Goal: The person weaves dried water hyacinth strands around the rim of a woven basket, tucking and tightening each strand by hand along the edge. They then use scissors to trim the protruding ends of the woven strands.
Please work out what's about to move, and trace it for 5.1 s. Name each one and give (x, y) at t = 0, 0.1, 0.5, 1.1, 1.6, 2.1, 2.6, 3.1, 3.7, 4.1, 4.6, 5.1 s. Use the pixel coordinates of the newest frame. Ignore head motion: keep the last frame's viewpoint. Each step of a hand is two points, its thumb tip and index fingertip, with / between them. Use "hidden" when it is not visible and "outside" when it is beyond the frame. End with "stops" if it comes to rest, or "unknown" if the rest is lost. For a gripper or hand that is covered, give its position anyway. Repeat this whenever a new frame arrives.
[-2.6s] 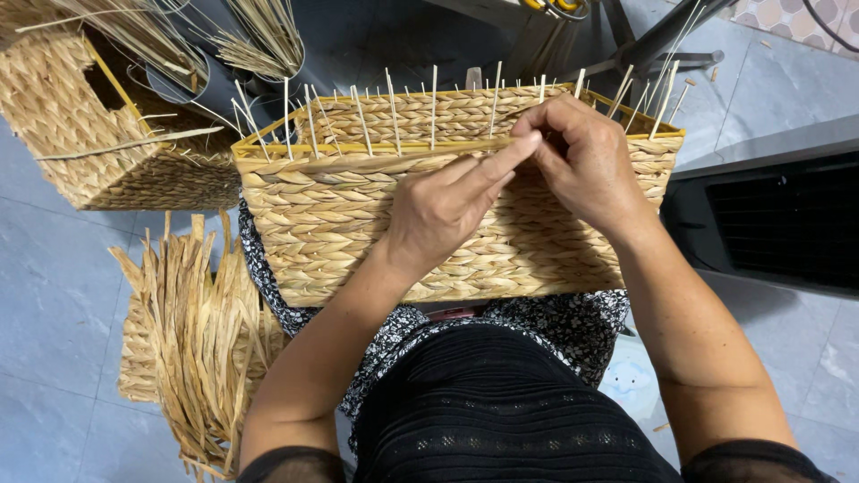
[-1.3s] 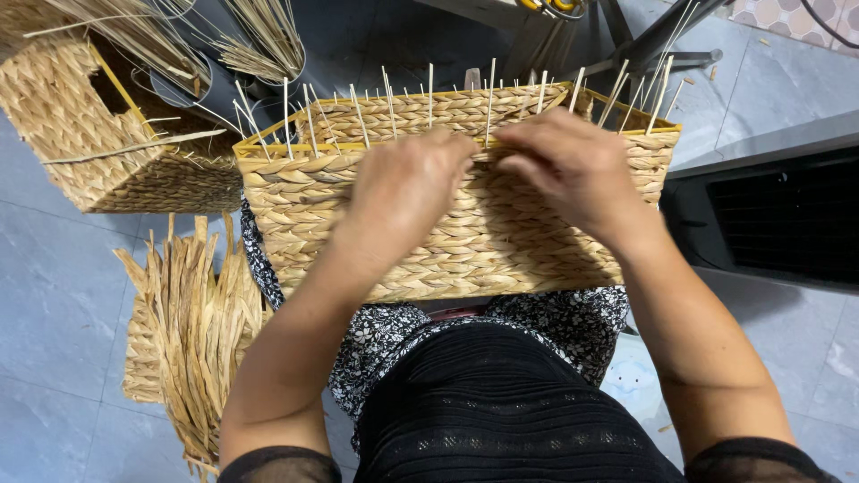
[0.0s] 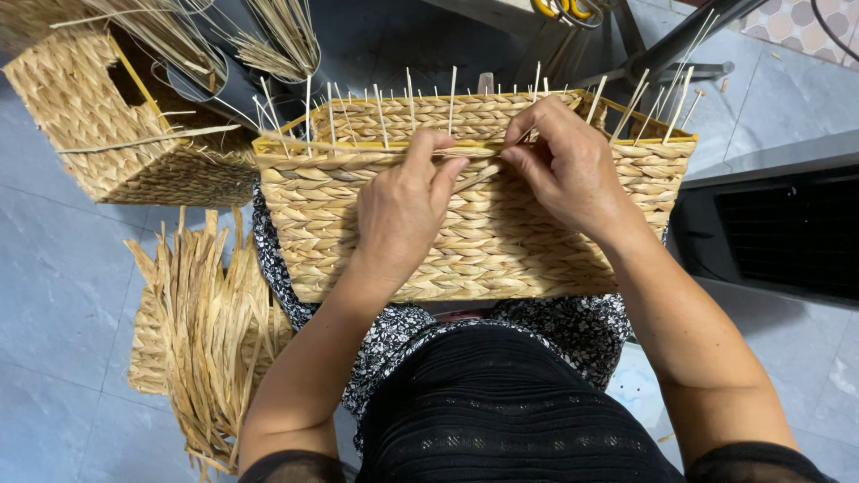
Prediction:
dried water hyacinth strand: (389, 156) (383, 158) (387, 162) (397, 133) (405, 108) (441, 181) (467, 188) (457, 179) hidden hidden hidden hidden
dried water hyacinth strand: (470, 181) (470, 182) (467, 186) (479, 186) (489, 186) (475, 192) (477, 190) (479, 188) (494, 172) (477, 198) stops
left hand: (460, 160)/(442, 147) (447, 158)/(435, 152) (443, 174)/(431, 160) (475, 160)/(455, 152) (484, 191)/(471, 184) (486, 170)/(480, 159) (500, 163)/(493, 152) (498, 167)/(488, 159) (498, 178)/(487, 153) (457, 178)/(460, 157) (460, 182)/(465, 166) (470, 174)/(457, 168)
right hand: (508, 152)/(518, 139) (507, 145)/(520, 135) (508, 145)/(521, 130) (492, 151)/(494, 138) (497, 153)/(497, 142) (518, 163)/(523, 135) (496, 127)/(481, 134) (500, 160)/(468, 161) (507, 144)/(482, 145) (503, 142)/(486, 143) (491, 138)/(478, 137) (481, 133)/(465, 141)

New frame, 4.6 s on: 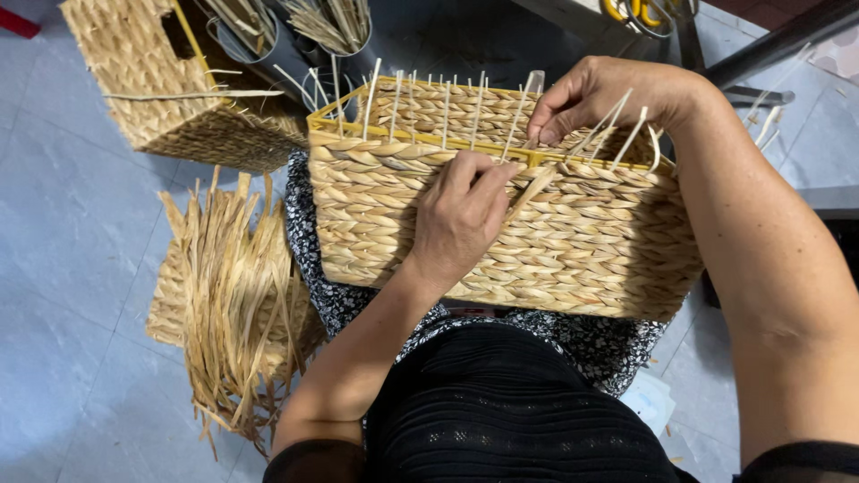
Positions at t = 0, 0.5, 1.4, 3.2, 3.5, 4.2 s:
large steel scissors: (652, 17) (652, 17) (652, 17) hidden hidden (690, 274)
dried water hyacinth strand: hidden hidden (451, 161) (433, 146) stops
left hand: (504, 182)/(512, 166) (516, 175)/(504, 167) (381, 144)/(393, 150) (416, 210)/(415, 206) (410, 206)/(406, 197) (588, 198)/(588, 189)
right hand: (540, 140)/(526, 137) (532, 134)/(513, 140) (742, 22)/outside unknown

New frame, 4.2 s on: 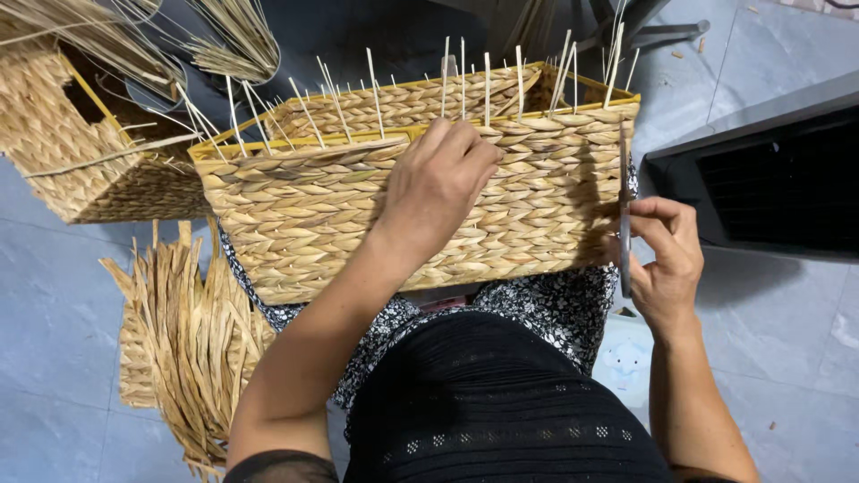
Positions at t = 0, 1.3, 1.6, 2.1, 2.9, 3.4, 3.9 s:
woven basket with yellow wire rim: (421, 190) (423, 181) (421, 181) (428, 174) (423, 180) stops
large steel scissors: (624, 215) (563, 191) (552, 192) (716, 118) (667, 108) (676, 107) (657, 103)
left hand: (496, 164)/(491, 155) (486, 161)/(477, 159) (489, 150)/(481, 152) (578, 62)/(551, 50) (621, 44)/(597, 52) (571, 56)/(518, 61) (611, 60)/(590, 64)
right hand: (609, 238)/(627, 221) (592, 228)/(572, 173) (589, 235)/(564, 178) (710, 178)/(699, 107) (680, 146)/(663, 92) (691, 173)/(687, 96) (672, 159)/(663, 92)

